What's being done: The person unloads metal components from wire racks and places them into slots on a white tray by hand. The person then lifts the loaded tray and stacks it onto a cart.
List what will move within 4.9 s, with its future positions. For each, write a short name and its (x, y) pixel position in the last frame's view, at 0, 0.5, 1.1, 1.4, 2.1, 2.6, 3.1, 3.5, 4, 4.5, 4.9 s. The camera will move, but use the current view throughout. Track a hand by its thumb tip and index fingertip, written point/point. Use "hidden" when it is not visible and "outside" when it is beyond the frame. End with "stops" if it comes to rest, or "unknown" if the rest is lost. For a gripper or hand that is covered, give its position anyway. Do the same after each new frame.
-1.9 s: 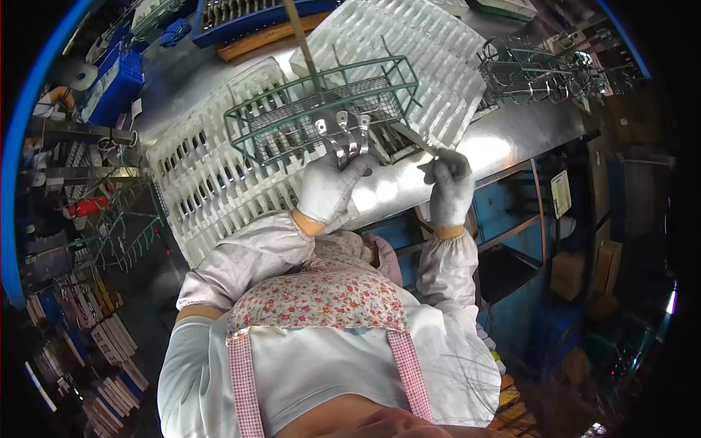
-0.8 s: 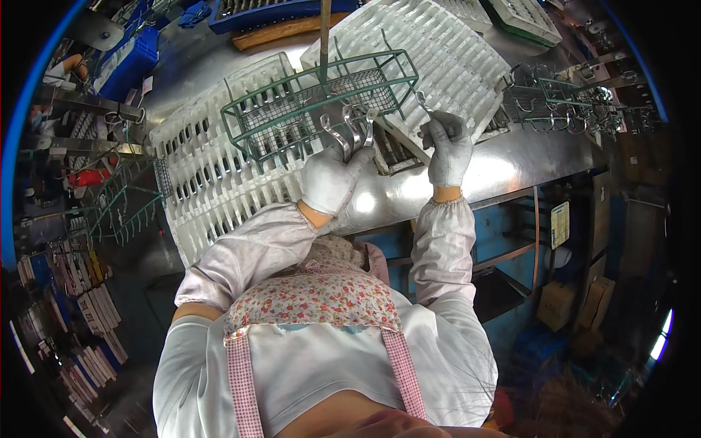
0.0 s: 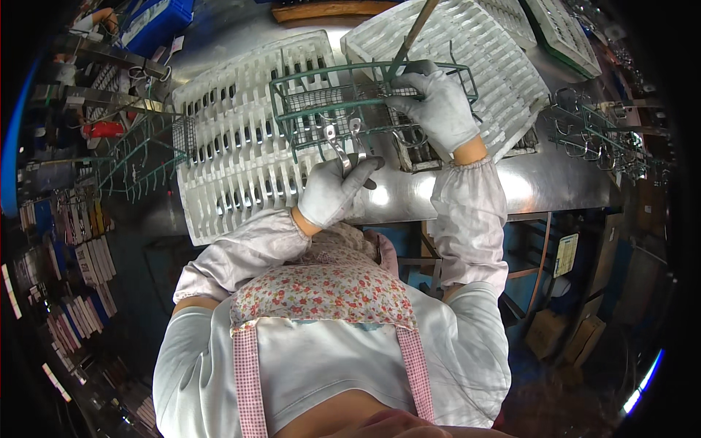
green wire rack with hooks: (372, 104) (378, 121) (392, 119) (396, 116) (446, 97) (446, 97) (446, 97) (446, 97) (467, 110) (482, 115) (491, 117)
bunch of curved chrome handles: (345, 145) (365, 172) (318, 166) (314, 155) hidden hidden hidden hidden hidden hidden hidden
bunch of curved chrome handles: hidden hidden hidden hidden (246, 200) (241, 205) (243, 203) (241, 191) (369, 44) (382, 49) (459, 38)
bunch of curved chrome handles: hidden hidden hidden hidden (300, 186) (301, 186) (298, 182) (399, 85) (423, 147) (454, 148) (463, 149)
left hand: (367, 172)/(370, 165) (379, 201)/(386, 192) (346, 190)/(356, 169) (320, 164)/(336, 155) (232, 205)/(225, 207) (236, 200)/(234, 201) (243, 197)/(238, 205) (245, 198)/(246, 202) (382, 57)/(373, 75) (399, 54)/(385, 69) (481, 43)/(449, 54)
right hand: (393, 100)/(400, 82) (401, 115)/(409, 108) (417, 117)/(423, 110) (431, 115)/(431, 108) (308, 189)/(321, 180) (303, 182)/(313, 177) (292, 187)/(301, 186) (381, 84)/(396, 98) (420, 130)/(425, 154) (446, 144)/(447, 155) (461, 155)/(463, 159)

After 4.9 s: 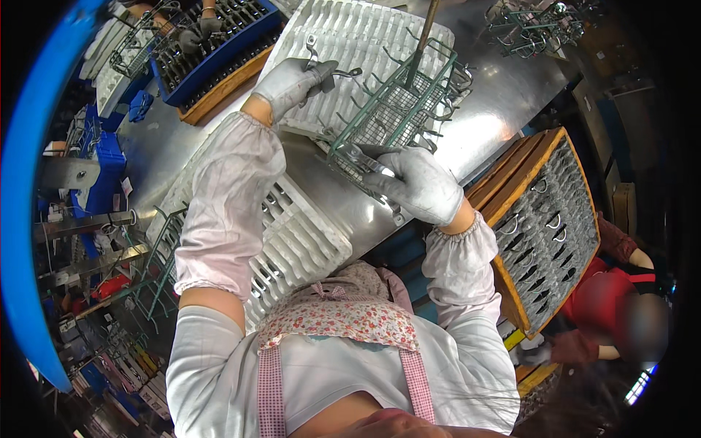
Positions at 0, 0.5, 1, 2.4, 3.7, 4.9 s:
green wire rack with hooks: (394, 112) (403, 103) (410, 97) (448, 66) (422, 76) (422, 76)
green wire rack with hooks: (167, 281) (167, 281) (167, 281) (167, 281) (167, 281) (241, 189)
bunch of curved chrome handles: (325, 66) (339, 47) (388, 39) hidden hidden hidden
bunch of curved chrome handles: (376, 170) (381, 158) (391, 148) (486, 7) hidden hidden
left hand: (339, 64)/(324, 89) (351, 44)/(343, 63) (383, 20)/(363, 41) (414, 110)/(432, 99) (270, 283)/(268, 277) (220, 225)/(222, 221)
right hand: (374, 178)/(382, 176) (383, 172)/(381, 155) (388, 160)/(386, 145) (478, 9)/(476, 12) (495, 131)/(494, 129) (273, 253)/(274, 250)

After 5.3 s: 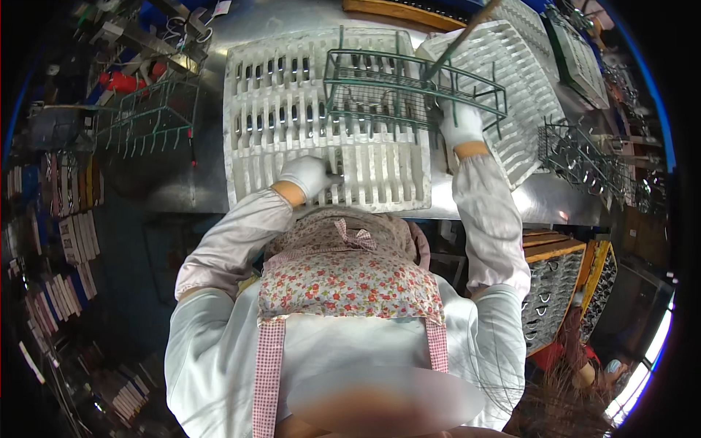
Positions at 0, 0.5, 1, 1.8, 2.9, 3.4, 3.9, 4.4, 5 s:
bunch of curved chrome handles: (335, 175) (321, 175) (313, 103) (313, 60) (453, 65) (459, 81) hidden hidden hidden
bunch of curved chrome handles: hidden (339, 173) (373, 173) (451, 156) (466, 144) (479, 148) hidden hidden hidden
bunch of curved chrome handles: hidden hidden hidden hidden hidden hidden hidden (321, 117) (341, 114)
bunch of curved chrome handles: hidden hidden hidden hidden hidden hidden hidden (362, 118) (375, 112)
left hand: (336, 178)/(322, 172) (327, 165)/(325, 170) (325, 111)/(320, 114) (314, 46)/(316, 52) (456, 73)/(446, 65) (459, 91)/(454, 89) (481, 26)/(474, 28) (326, 119)/(316, 121) (349, 104)/(337, 117)
right hand: (443, 111)/(442, 107) (333, 170)/(349, 171) (368, 184)/(369, 182) (465, 142)/(461, 147) (473, 136)/(460, 140) (479, 143)/(468, 149) (496, 168)/(479, 162) (363, 122)/(366, 125) (372, 114)/(378, 116)

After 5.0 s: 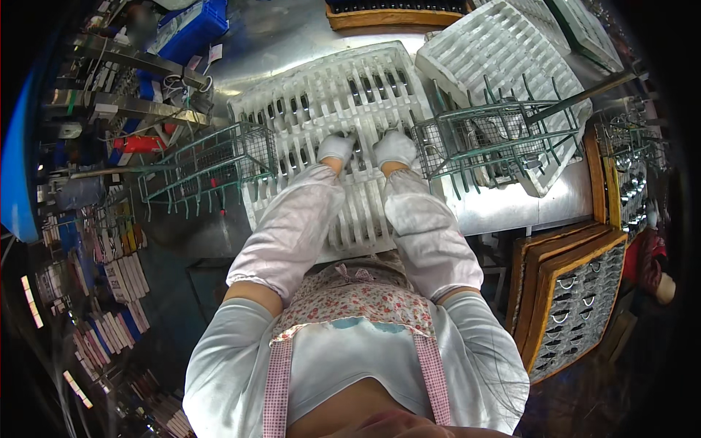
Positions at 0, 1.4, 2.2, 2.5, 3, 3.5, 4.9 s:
bunch of curved chrome handles: (350, 145) (461, 87) (471, 83) hidden hidden hidden hidden
bunch of curved chrome handles: (383, 136) (483, 196) (485, 162) hidden hidden hidden hidden
left hand: (356, 134)/(348, 149) (471, 97)/(455, 88) (476, 95)/(462, 93) (406, 64)/(405, 68) (395, 136)/(381, 143) (403, 127)/(396, 132) (270, 242)/(270, 235)
right hand: (381, 139)/(389, 139) (497, 188)/(489, 187) (496, 157)/(487, 164) (490, 188)/(478, 184) (417, 119)/(418, 117) (414, 126)/(425, 120) (322, 223)/(320, 220)

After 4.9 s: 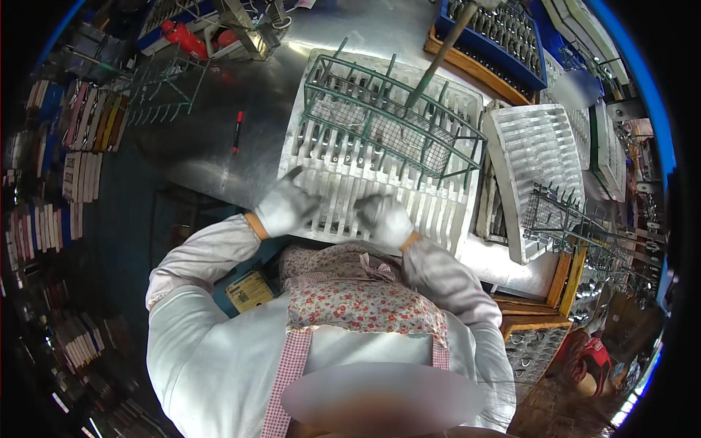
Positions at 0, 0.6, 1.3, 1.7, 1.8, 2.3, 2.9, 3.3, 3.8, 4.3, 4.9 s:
bunch of curved chrome handles: (312, 142) (292, 121) (287, 117) (295, 123) (288, 120) (306, 125) (320, 61) (397, 82) (427, 105) (420, 90) (390, 207)
bunch of curved chrome handles: (348, 153) hidden hidden (353, 142) (332, 172) (501, 221) (473, 100) (448, 121) (479, 135) (543, 164) (387, 222)
left hand: (312, 200)/(314, 193) (296, 125)/(287, 115) (282, 109)/(281, 115) (298, 110)/(301, 117) (303, 112)/(303, 117) (313, 127)/(301, 126) (313, 76)/(304, 74) (374, 92)/(376, 84) (409, 117)/(400, 108) (425, 96)/(408, 99) (392, 202)/(382, 214)
right hand: (365, 207)/(363, 203) (377, 146)/(386, 150) (370, 150)/(379, 154) (344, 157)/(351, 156) (333, 179)/(342, 178) (495, 216)/(498, 214) (461, 112)/(455, 107) (444, 138)/(442, 137) (456, 139)/(454, 143) (549, 151)/(535, 148) (377, 218)/(378, 217)

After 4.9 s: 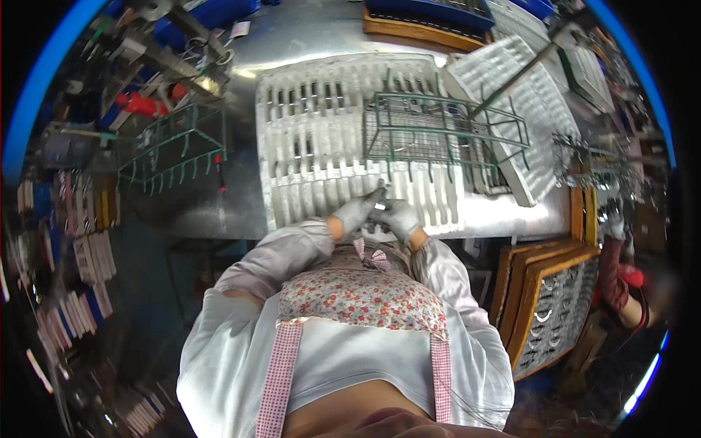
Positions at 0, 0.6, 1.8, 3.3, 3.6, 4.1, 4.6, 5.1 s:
bunch of curved chrome handles: (378, 214) (473, 189) (423, 214) (432, 171) (436, 168) (449, 177) (464, 159) hidden
left hand: (378, 192)/(376, 205) (300, 145)/(293, 151) (305, 144)/(301, 146) (348, 171)/(355, 176) (333, 178)/(341, 181) (337, 179)/(345, 183) (342, 179)/(349, 181) (364, 146)/(355, 140)
right hand: (371, 211)/(373, 209) (490, 176)/(484, 178) (421, 204)/(423, 211) (451, 159)/(447, 171) (452, 155)/(448, 168) (468, 166)/(459, 175) (473, 161)/(454, 172) (441, 203)/(452, 193)

